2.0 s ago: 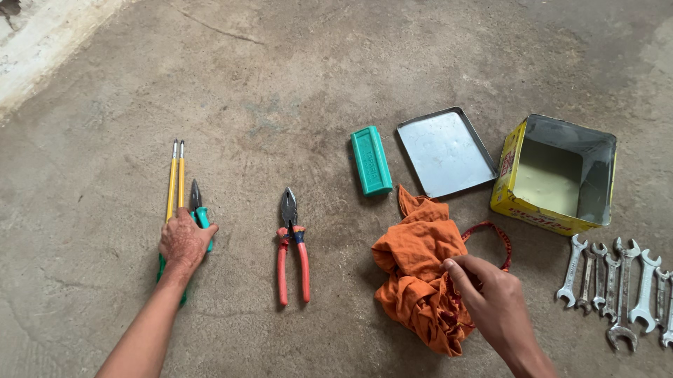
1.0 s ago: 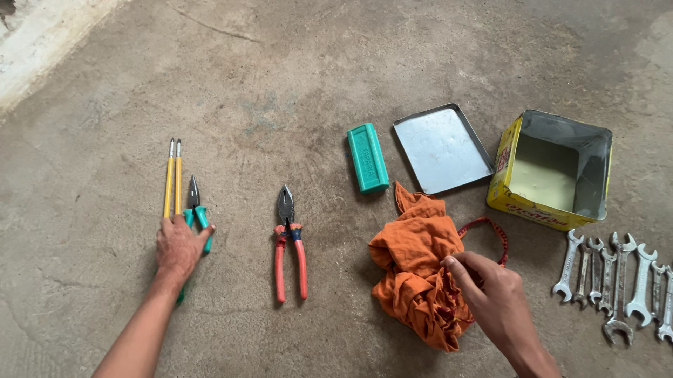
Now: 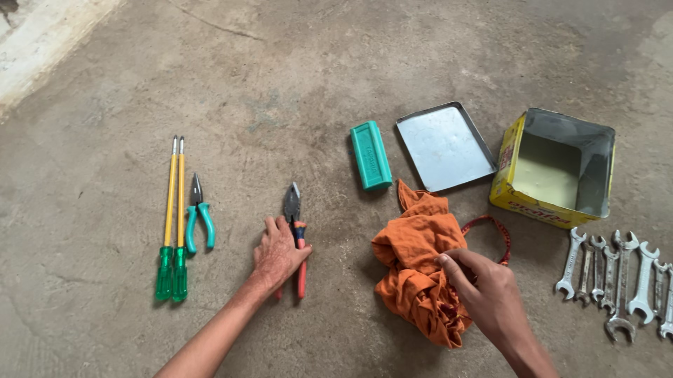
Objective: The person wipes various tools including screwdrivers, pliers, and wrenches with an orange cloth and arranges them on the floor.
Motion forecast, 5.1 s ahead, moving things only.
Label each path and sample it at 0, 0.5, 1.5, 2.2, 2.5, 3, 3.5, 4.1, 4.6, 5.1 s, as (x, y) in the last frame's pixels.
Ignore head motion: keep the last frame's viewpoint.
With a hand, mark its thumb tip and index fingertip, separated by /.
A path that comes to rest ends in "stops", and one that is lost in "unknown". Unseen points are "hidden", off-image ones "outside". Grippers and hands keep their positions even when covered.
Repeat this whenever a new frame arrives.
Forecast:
red-handled combination pliers: (294, 235) (300, 232) (327, 266) (393, 279) (392, 287) (401, 276) (396, 254) (401, 251) (399, 259) (404, 253)
orange cloth: (424, 267) (424, 267) (455, 277) (422, 279) (436, 242) (411, 295) (448, 241) (423, 261) (386, 281) (415, 266)
left hand: (311, 248)/(284, 222) (308, 228)/(305, 222) (327, 297)/(330, 281) (383, 306)/(387, 311) (385, 311)/(396, 308) (406, 283)/(420, 289) (398, 279)/(379, 232) (392, 275)/(368, 224) (368, 258)/(366, 222) (395, 274)/(372, 225)
right hand: (445, 262)/(443, 257) (447, 261)/(446, 258) (501, 296)/(493, 272) (411, 312)/(415, 282) (437, 247)/(443, 228) (406, 312)/(404, 287) (453, 230)/(456, 217) (422, 254)/(414, 231) (376, 264)/(377, 253) (407, 256)/(401, 251)

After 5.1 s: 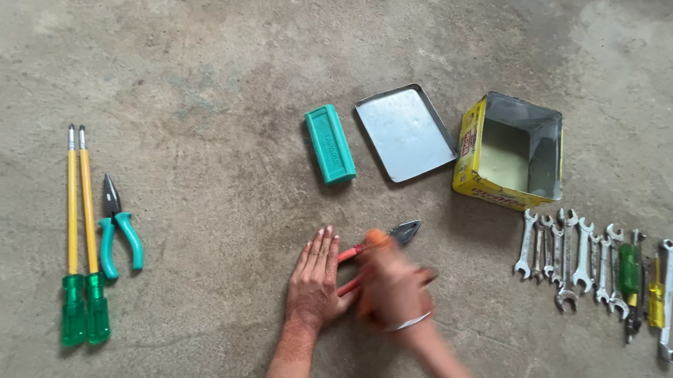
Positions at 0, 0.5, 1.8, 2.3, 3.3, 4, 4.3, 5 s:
orange cloth: (383, 276) (415, 262) (426, 250) (384, 290) (416, 261) (407, 258) (395, 270) (402, 271)
right hand: (372, 266)/(366, 260) (411, 233)/(416, 227) (425, 219)/(430, 221) (368, 284)/(368, 275) (398, 242)/(397, 240) (386, 243)/(387, 241) (377, 263)/(382, 259) (379, 255)/(384, 254)

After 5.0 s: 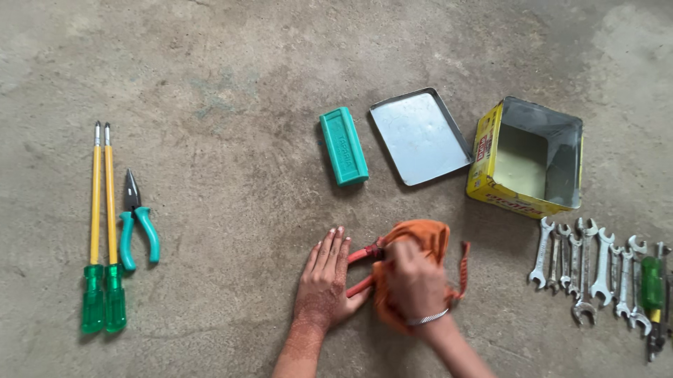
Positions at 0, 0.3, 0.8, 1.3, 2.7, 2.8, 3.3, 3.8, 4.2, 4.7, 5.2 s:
red-handled combination pliers: (373, 262) (375, 262) (377, 261) (374, 264) (369, 290) (375, 297) (374, 310) (376, 297) (376, 288) (360, 290) (358, 291)
orange cloth: (413, 273) (434, 256) (429, 257) (394, 283) (461, 286) (461, 286) (461, 286) (461, 286) (451, 281) (402, 304) (393, 324)
left hand: (366, 289)/(344, 237) (368, 291)/(344, 237) (370, 290)/(346, 236) (351, 264)/(346, 235) (338, 321)/(328, 348) (347, 332)/(344, 349) (372, 325)/(347, 319) (372, 303)/(341, 306) (372, 295)/(343, 294) (356, 291)/(343, 293) (358, 286)/(337, 296)
right hand: (390, 257)/(395, 255) (409, 236)/(409, 236) (416, 225)/(424, 229) (358, 297)/(359, 295) (384, 312)/(403, 276) (388, 316)/(401, 284) (384, 325)/(391, 305) (396, 313)/(401, 292) (438, 278)/(466, 245) (391, 294)/(390, 265) (389, 300)/(378, 275)

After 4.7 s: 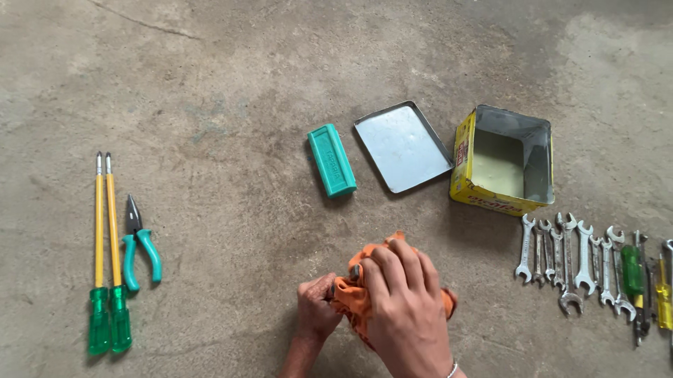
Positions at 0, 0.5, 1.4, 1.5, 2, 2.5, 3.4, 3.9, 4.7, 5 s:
orange cloth: (384, 289) (377, 308) (368, 296) (368, 296) (358, 290) (434, 273) (404, 272) (355, 283) (380, 281) (351, 284)
left hand: (348, 288)/(336, 290) (349, 283)/(331, 294) (349, 280)/(328, 298) (348, 281)/(329, 297) (357, 288)/(339, 288) (361, 294)/(329, 298) (367, 294)/(336, 295) (361, 295)/(346, 277) (350, 288)/(342, 291) (351, 287)/(343, 283)
right hand: (375, 282)/(372, 255) (374, 289)/(362, 266) (384, 284)/(388, 256) (385, 283)/(396, 259) (387, 296)/(379, 248) (412, 287)/(423, 248) (490, 287)/(405, 230) (372, 290)/(375, 254) (391, 294)/(405, 250) (373, 280)/(374, 262)

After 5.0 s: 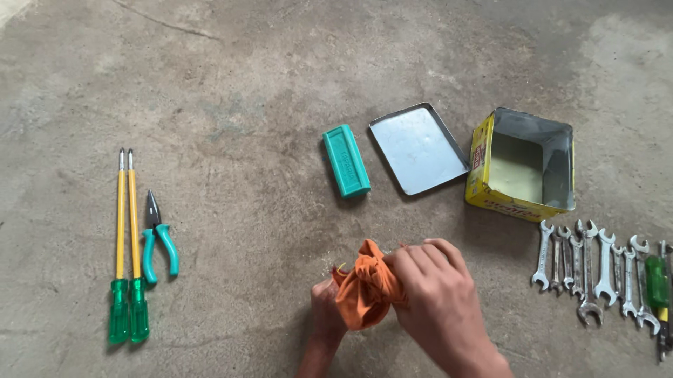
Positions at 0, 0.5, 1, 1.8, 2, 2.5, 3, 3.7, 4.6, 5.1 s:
red-handled combination pliers: hidden (378, 289) (355, 292) (368, 293) (371, 294) (380, 294) hidden hidden hidden (379, 293)
orange cloth: (369, 286) (478, 261) (389, 282) (365, 294) (360, 297) (509, 261) (391, 293) (377, 287) (367, 284) (441, 249)
left hand: (364, 289)/(357, 285) (377, 296)/(350, 295) (362, 284)/(343, 296) (371, 299)/(353, 288) (372, 301)/(350, 295) (377, 301)/(360, 292) (368, 296)/(349, 299) (362, 289)/(359, 277) (369, 289)/(357, 281) (376, 302)/(350, 297)
right hand: (390, 283)/(392, 265) (430, 277)/(435, 232) (403, 290)/(414, 254) (371, 306)/(360, 263) (376, 295)/(362, 271) (506, 251)/(475, 220) (399, 311)/(415, 275) (393, 297)/(405, 262) (399, 302)/(392, 263) (454, 264)/(445, 237)

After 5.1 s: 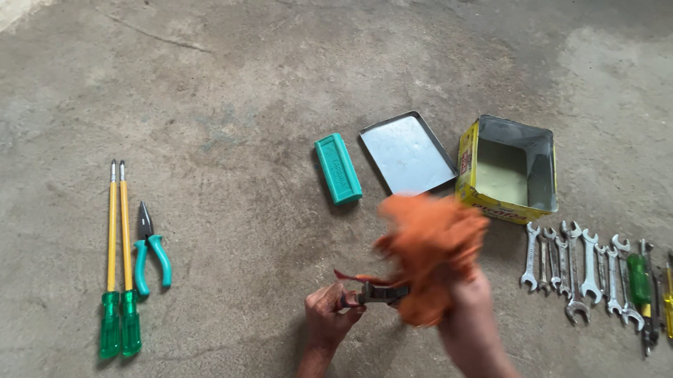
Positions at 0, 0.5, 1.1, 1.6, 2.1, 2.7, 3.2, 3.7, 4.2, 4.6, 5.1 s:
red-handled combination pliers: (373, 296) (375, 292) (377, 288) (378, 284) (460, 256) (403, 257) (170, 272) (172, 241) (179, 238) stops
orange cloth: (431, 250) (361, 287) (503, 229) (435, 289) stops
left hand: (371, 305)/(346, 302) (360, 292)/(347, 285) (367, 293)/(346, 295) (369, 289)/(346, 299) (459, 267)/(472, 281) (414, 286)/(424, 267) (200, 294)/(174, 283) (198, 251)/(162, 251) (206, 247)/(165, 250) (204, 249)/(168, 252) (202, 242)/(159, 246)
right hand: (443, 264)/(435, 238) (388, 293)/(384, 272) (508, 254)/(504, 227) (393, 316)/(403, 284) (467, 286)/(446, 264) (412, 316)/(413, 289) (372, 309)/(368, 305) (381, 313)/(380, 308) (386, 312)/(385, 309) (398, 312)/(394, 303) (403, 311)/(399, 304)

